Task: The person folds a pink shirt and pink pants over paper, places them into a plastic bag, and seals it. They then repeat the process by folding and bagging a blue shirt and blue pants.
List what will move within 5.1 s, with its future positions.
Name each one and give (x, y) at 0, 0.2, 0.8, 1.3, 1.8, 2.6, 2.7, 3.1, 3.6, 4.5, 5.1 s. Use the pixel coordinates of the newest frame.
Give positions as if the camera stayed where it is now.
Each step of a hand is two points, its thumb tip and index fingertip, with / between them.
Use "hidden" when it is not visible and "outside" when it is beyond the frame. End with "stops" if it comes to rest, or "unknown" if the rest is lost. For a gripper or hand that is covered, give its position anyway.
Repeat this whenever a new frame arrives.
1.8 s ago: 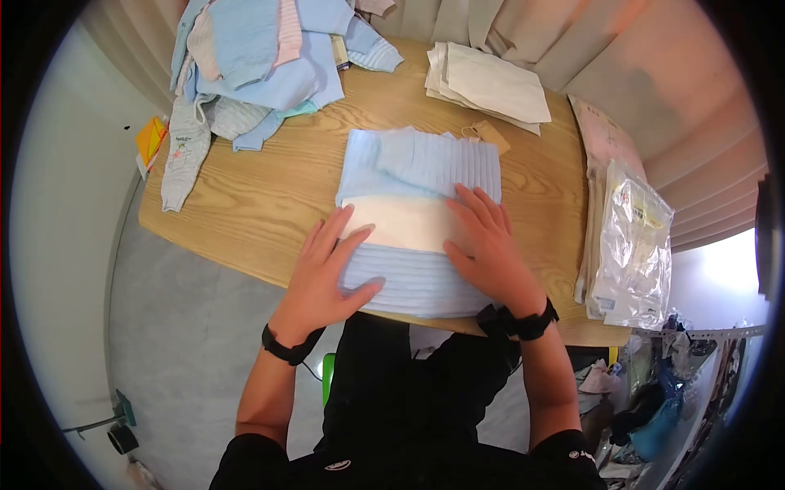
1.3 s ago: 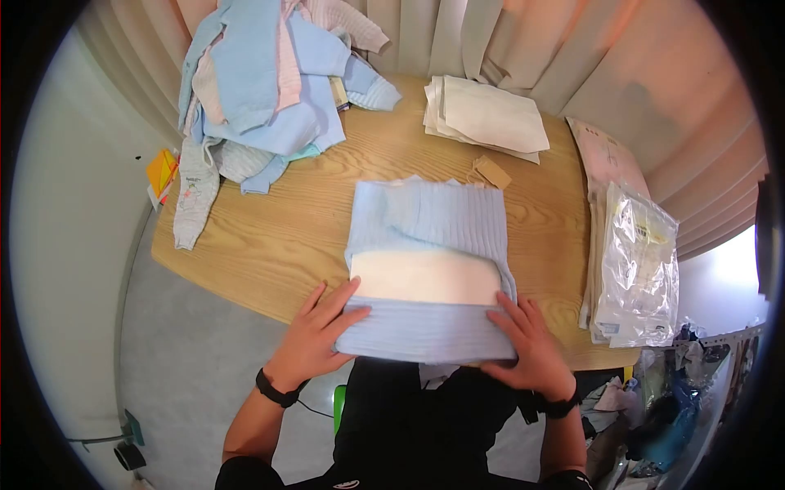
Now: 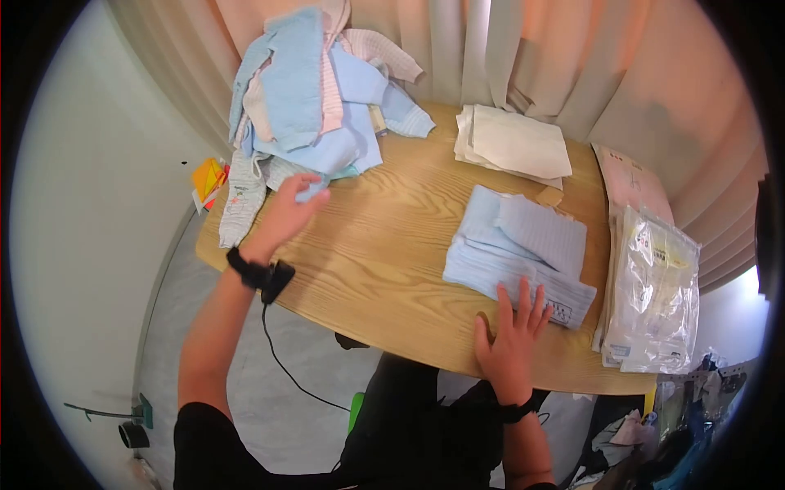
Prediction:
light blue ribbed baby pants: (292, 80) (290, 72) (278, 161) (295, 304) (337, 313) (367, 317) (365, 315) (372, 324) (403, 341) (374, 312) (367, 297)
left hand: (329, 194)/(319, 176) (309, 132)/(289, 129) (244, 192)/(262, 145) (225, 187)/(245, 162) (226, 247)/(242, 228) (253, 333)/(269, 327) (269, 340)/(284, 339) (313, 415)/(327, 422) (372, 339)/(362, 354) (332, 297)/(319, 284) (354, 312)/(347, 279)
right hand: (485, 321)/(501, 290) (493, 325)/(506, 298) (496, 329)/(511, 302) (423, 378)/(346, 373) (449, 362)/(401, 368) (410, 347)/(373, 348) (407, 349)/(373, 349) (474, 397)/(448, 390) (470, 394)/(477, 338) (457, 344)/(443, 328) (424, 329)/(436, 293)

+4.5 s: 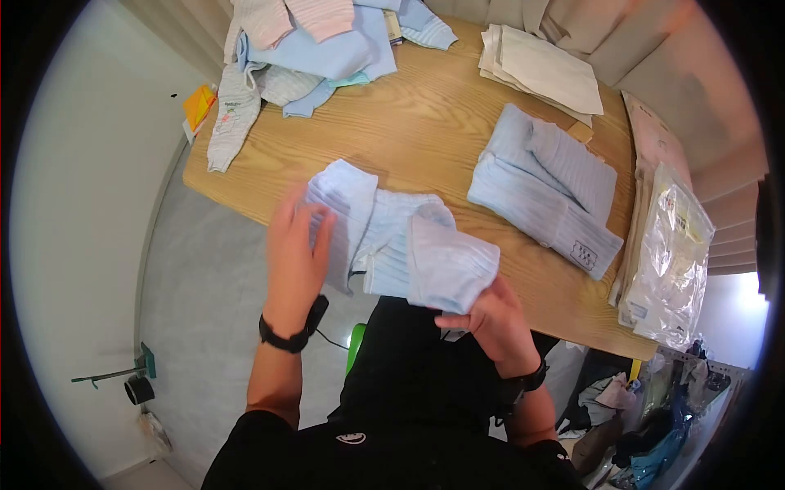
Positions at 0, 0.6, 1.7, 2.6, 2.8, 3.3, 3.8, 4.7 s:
light blue ribbed baby pants: (395, 239) (383, 219) (355, 181) (294, 184) stops
frosted plastic bag with yellow label: (671, 255) (671, 255) (671, 255) (718, 241) (532, 131) (372, 113) (365, 119) (365, 119)
left hand: (336, 219)/(322, 204) (361, 237)/(354, 198) (341, 211)/(341, 180) (345, 211)/(328, 167) (449, 325)/(376, 182) (367, 208)/(321, 162) stops
right hand: (483, 281)/(465, 261) (445, 261)/(461, 219) (663, 337)/(673, 303) (718, 320)/(725, 306) (626, 229)/(620, 203) (595, 131)/(602, 133) (574, 132)/(587, 141) (607, 123)/(604, 114)

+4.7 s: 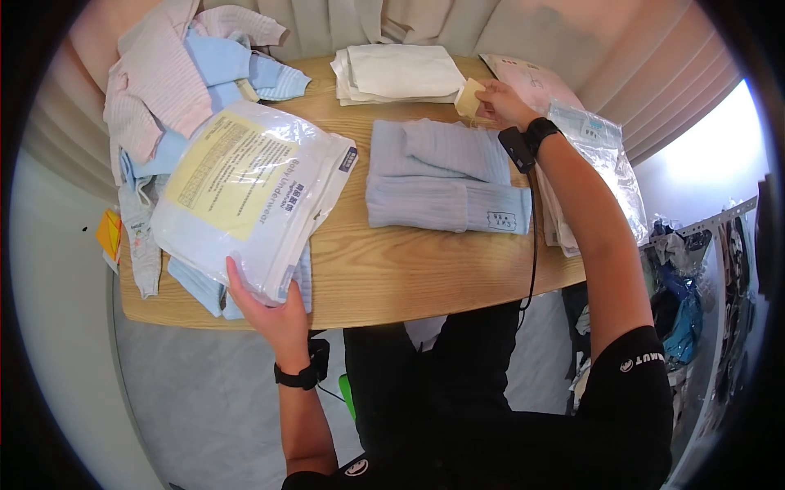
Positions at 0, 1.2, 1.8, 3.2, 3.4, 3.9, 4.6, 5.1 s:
light blue ribbed baby shirt: (444, 178) (438, 209) (406, 280) (433, 302) (435, 296) (440, 291) (448, 295) (423, 299)
frosted plastic bag with yellow label: (254, 196) (255, 191) (294, 178) (364, 207) (373, 205) (361, 205) (355, 209) (353, 210)
left hand: (287, 279)/(234, 255) (291, 272)/(234, 252) (295, 284)/(263, 251) (335, 314)/(334, 288) (344, 323)/(345, 292) (356, 311)/(336, 291) (348, 324)/(340, 303) (368, 314)/(336, 289)
right hand: (475, 92)/(470, 85) (468, 187)/(462, 173) (453, 265)/(440, 250) (468, 317)/(461, 296) (470, 316)/(465, 293) (468, 309)/(465, 287) (462, 304)/(457, 284) (457, 298)/(431, 287)

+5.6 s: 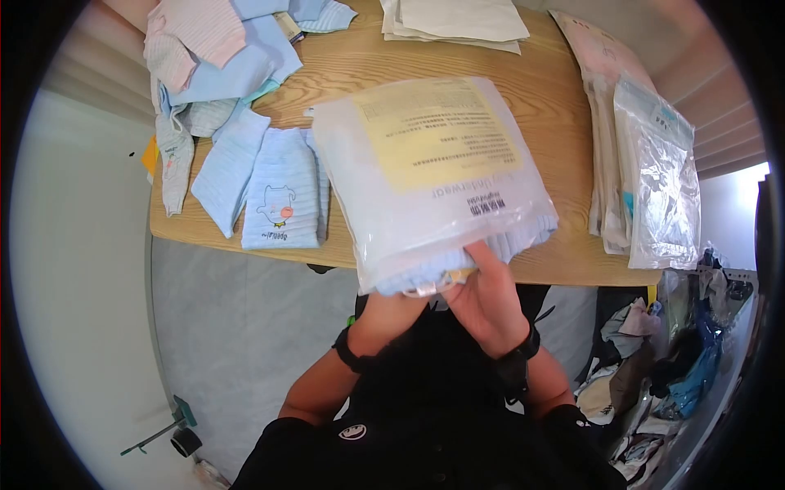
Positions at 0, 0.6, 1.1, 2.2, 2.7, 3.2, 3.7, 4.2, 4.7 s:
light blue ribbed baby pants: (264, 181) (264, 181) (264, 181) (289, 213) (353, 313) (336, 283) (418, 272) (450, 284) (537, 292)
frosted plastic bag with yellow label: (432, 174) (438, 188) (447, 149) (462, 140) (462, 140) (462, 140) (462, 140) (462, 140) (463, 132)
left hand: (439, 276)/(435, 248) (408, 261)/(417, 248) (300, 262)/(299, 234) (276, 280)/(252, 245) (362, 382)/(340, 304) (329, 280)/(356, 239) (365, 250)/(394, 220) (364, 249)/(397, 219) (435, 219)/(464, 188)
right hand: (470, 233)/(445, 215) (509, 308)/(511, 285) (467, 253)/(463, 221) (324, 246)/(312, 198) (367, 291)/(376, 231) (426, 323)/(459, 239) (463, 269)/(486, 224) (487, 301)/(492, 256) (571, 300)/(559, 263)

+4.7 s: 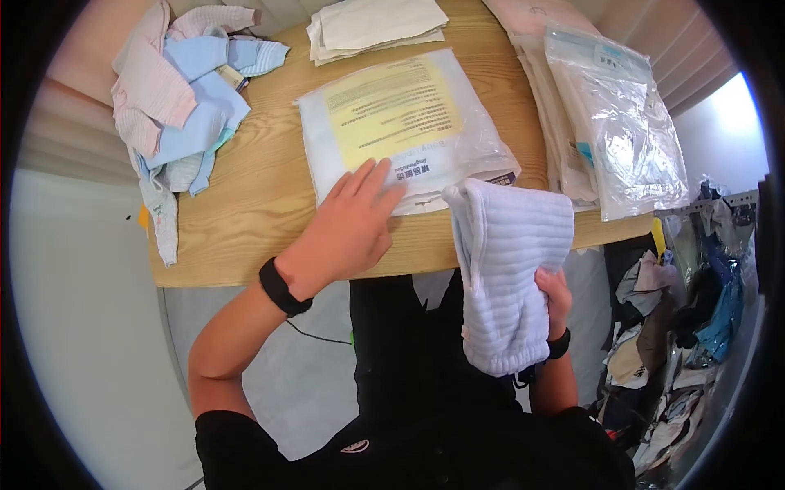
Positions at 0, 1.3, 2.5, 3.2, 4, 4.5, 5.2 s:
light blue ribbed baby pants: (509, 269) (440, 242) (374, 243) (362, 193) hidden hidden (395, 209)
frosted plastic bag with yellow label: (402, 132) (406, 129) (382, 169) (383, 144) (391, 155) stops
left hand: (382, 220)/(401, 185) (352, 176)/(355, 158) (405, 247)/(404, 222) (403, 236)/(392, 198) (422, 213)/(408, 179) (446, 182)/(424, 165) (383, 156)/(376, 140)
right hand: (539, 271)/(522, 235) (483, 217)/(478, 191) (429, 177)/(385, 163) (373, 154)/(362, 131) (418, 155)/(418, 136) (434, 143)/(414, 130) (406, 164)/(410, 140)

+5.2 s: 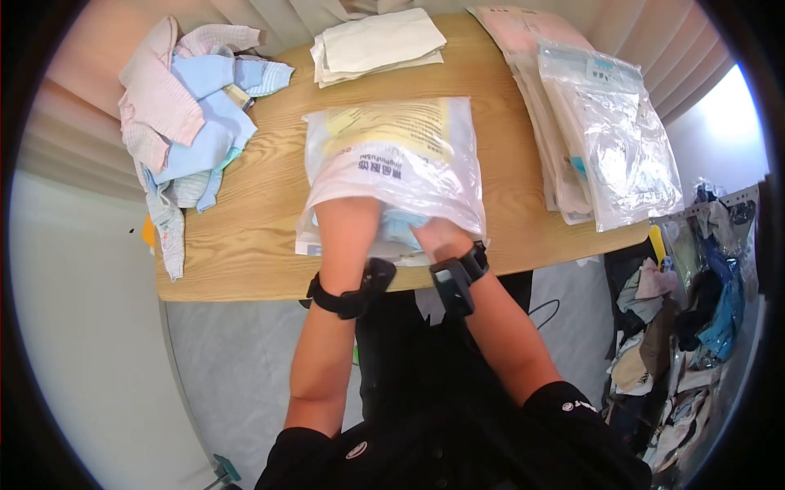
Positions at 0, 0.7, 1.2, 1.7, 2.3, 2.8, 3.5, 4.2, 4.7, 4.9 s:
light blue ribbed baby pants: (399, 227) (397, 266) (394, 260) (397, 248) (386, 248) (387, 255) (397, 246) (401, 228) (375, 225) (383, 223)
frosted plastic bag with yellow label: (392, 169) (403, 191) (401, 189) (403, 184) (401, 182) (394, 185) (395, 182) (407, 172) (409, 163) (408, 163)
left hand: (386, 176)/(380, 161) (344, 216)/(350, 195) (335, 210)/(345, 193) (349, 209)/(363, 191) (375, 225)/(363, 199) (355, 226)/(343, 206) (362, 217)/(344, 199) (376, 205)/(373, 191) (354, 234)/(342, 227) (356, 210)/(346, 181)
right hand: (409, 183)/(412, 161) (414, 239)/(418, 209) (414, 243)/(410, 221) (433, 217)/(425, 200) (387, 216)/(382, 200) (419, 241)/(416, 224) (441, 247)/(425, 213) (432, 210)/(427, 193) (396, 196)/(391, 185) (398, 197)/(391, 183)

